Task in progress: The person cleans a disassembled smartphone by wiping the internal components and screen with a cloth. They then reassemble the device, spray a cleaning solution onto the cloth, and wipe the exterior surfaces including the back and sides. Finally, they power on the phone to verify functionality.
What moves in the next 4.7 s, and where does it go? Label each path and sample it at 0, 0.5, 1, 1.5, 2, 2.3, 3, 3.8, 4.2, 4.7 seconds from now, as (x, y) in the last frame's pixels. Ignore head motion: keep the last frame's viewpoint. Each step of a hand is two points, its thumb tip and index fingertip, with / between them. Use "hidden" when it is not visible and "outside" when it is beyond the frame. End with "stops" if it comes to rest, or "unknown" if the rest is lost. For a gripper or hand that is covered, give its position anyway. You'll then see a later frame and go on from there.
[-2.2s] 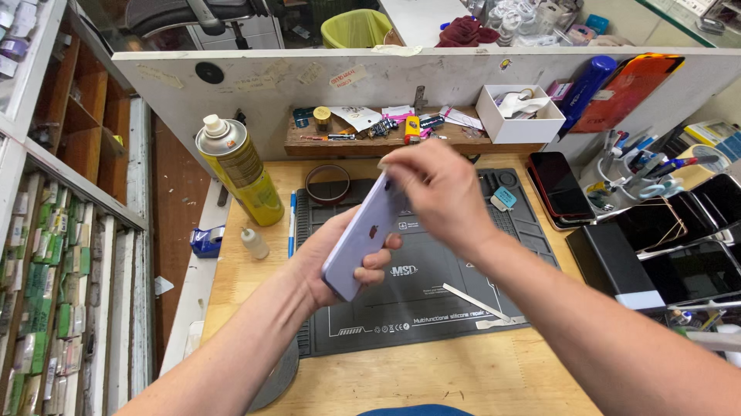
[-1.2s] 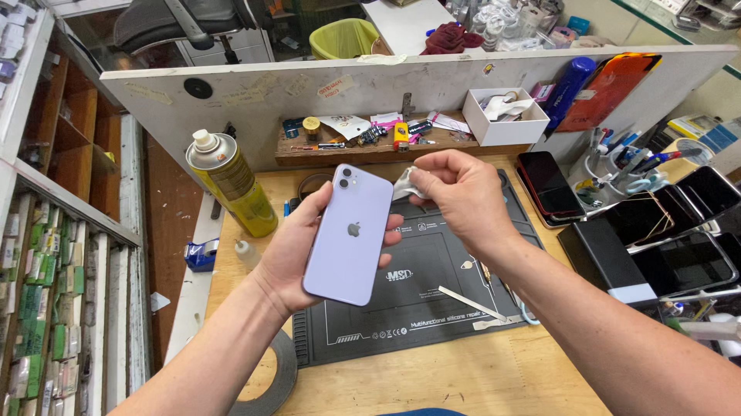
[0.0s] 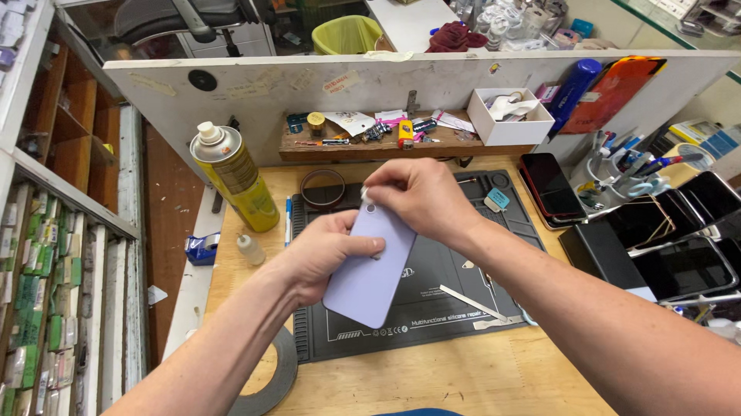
lavender iPhone: (370, 265) (296, 254) (275, 253) (282, 254) (340, 269) (379, 266) (404, 260) (402, 229) (423, 230) (418, 214)
small white cleaning cloth: (367, 194) (221, 126) (258, 156) (294, 184) (327, 211) (372, 200) (393, 189) (419, 168) (441, 164) (444, 178)
left hand: (383, 245)/(391, 232) (292, 229)/(302, 219) (272, 225)/(284, 221) (274, 216)/(290, 216) (340, 229)/(353, 230) (385, 224)/(395, 228) (412, 217)/(418, 224) (401, 196)/(414, 199) (418, 197)/(429, 198) (405, 183)/(416, 179)
right hand: (371, 192)/(368, 185) (226, 129)/(218, 115) (185, 139)/(179, 132) (183, 135)/(178, 126) (335, 212)/(331, 203) (381, 199)/(378, 192) (406, 178)/(396, 171) (423, 168)/(416, 165) (447, 162)/(441, 160) (445, 176)/(433, 181)

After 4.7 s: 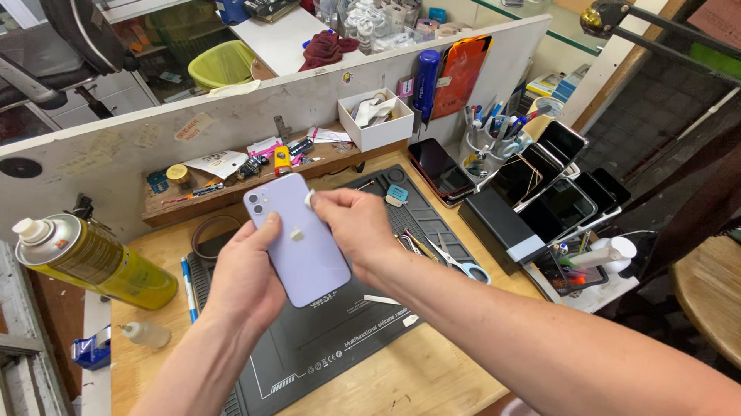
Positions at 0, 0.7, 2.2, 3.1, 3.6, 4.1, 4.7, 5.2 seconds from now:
lavender iPhone: (296, 240) (249, 198) (240, 245) (226, 248) (231, 280) (229, 263) (244, 254) (246, 253)
small white cleaning cloth: (310, 199) (312, 200) (277, 243) (235, 279) (202, 256) (224, 189) (245, 181) (258, 175)
left hand: (271, 215)/(285, 206) (216, 180)/(230, 165) (200, 234)/(242, 223) (161, 207)/(242, 203) (208, 222)/(243, 229) (207, 205)/(256, 218) (229, 207)/(257, 217) (237, 213)/(260, 228)
right hand: (308, 198)/(302, 204) (313, 201)/(306, 206) (280, 243)/(274, 224) (263, 270)/(259, 262) (204, 248)/(197, 242) (227, 207)/(203, 198) (252, 240)/(218, 231) (281, 179)/(270, 172)

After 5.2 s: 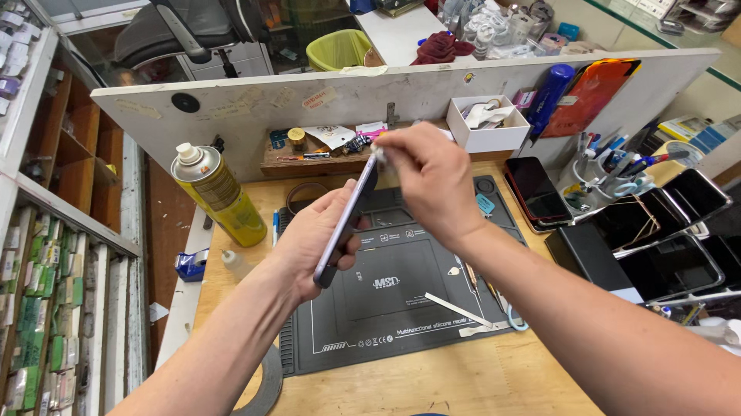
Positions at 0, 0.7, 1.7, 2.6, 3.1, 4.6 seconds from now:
lavender iPhone: (346, 221) (330, 239) (330, 248) (338, 211) (331, 210) (349, 255)
small white cleaning cloth: (377, 153) (344, 168) (351, 190) (386, 158) (373, 148) (361, 212)
left hand: (349, 183)/(362, 202) (341, 193)/(352, 205) (340, 205)/(355, 223) (337, 165)/(372, 191) (316, 163)/(366, 187) (362, 244)/(361, 232)
right hand: (396, 161)/(389, 152) (353, 202)/(346, 193) (361, 213)/(349, 203) (392, 157)/(381, 148) (374, 142)/(363, 137) (367, 213)/(361, 205)

